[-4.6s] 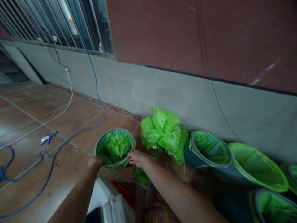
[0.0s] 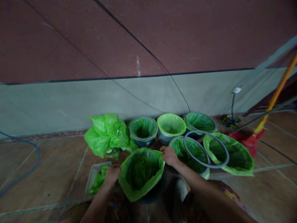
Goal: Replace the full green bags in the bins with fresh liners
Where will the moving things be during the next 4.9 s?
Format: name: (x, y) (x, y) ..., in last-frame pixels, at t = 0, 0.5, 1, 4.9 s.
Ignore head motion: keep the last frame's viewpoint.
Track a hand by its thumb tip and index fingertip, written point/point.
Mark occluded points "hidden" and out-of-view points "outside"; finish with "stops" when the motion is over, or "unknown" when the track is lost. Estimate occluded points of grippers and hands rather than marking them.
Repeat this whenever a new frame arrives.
right hand: (165, 157)/(160, 152) (155, 148)/(158, 149) (159, 151)/(156, 149) unknown

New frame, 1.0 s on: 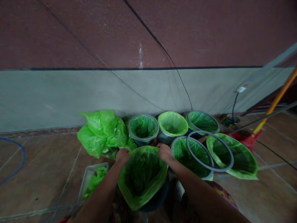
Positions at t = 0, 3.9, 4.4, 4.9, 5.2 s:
full green drawstring bag: (143, 175) (138, 172) (140, 174) (144, 170) (142, 170)
left hand: (127, 155)/(130, 155) (101, 176)/(98, 174) unknown

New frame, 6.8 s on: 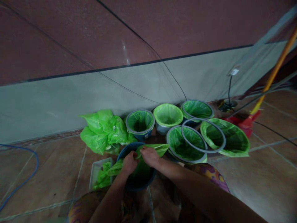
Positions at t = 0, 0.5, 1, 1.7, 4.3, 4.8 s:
left hand: (138, 161)/(137, 157) (130, 159)/(135, 156) (135, 155)/(137, 155) unknown
right hand: (144, 156)/(141, 155) (145, 153)/(141, 150) (146, 157)/(142, 155) (140, 154)/(139, 156) (134, 157)/(135, 161) (135, 150)/(134, 154)

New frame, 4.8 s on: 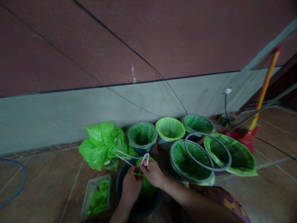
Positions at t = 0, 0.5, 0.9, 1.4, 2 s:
left hand: (139, 177)/(141, 171) (144, 172)/(148, 173) (147, 180)/(152, 183) (136, 174)/(140, 172) (129, 162)/(129, 176)
right hand: (140, 165)/(139, 171) (142, 153)/(142, 149) (134, 174)/(136, 164) (141, 152)/(140, 156) (144, 144)/(143, 150)

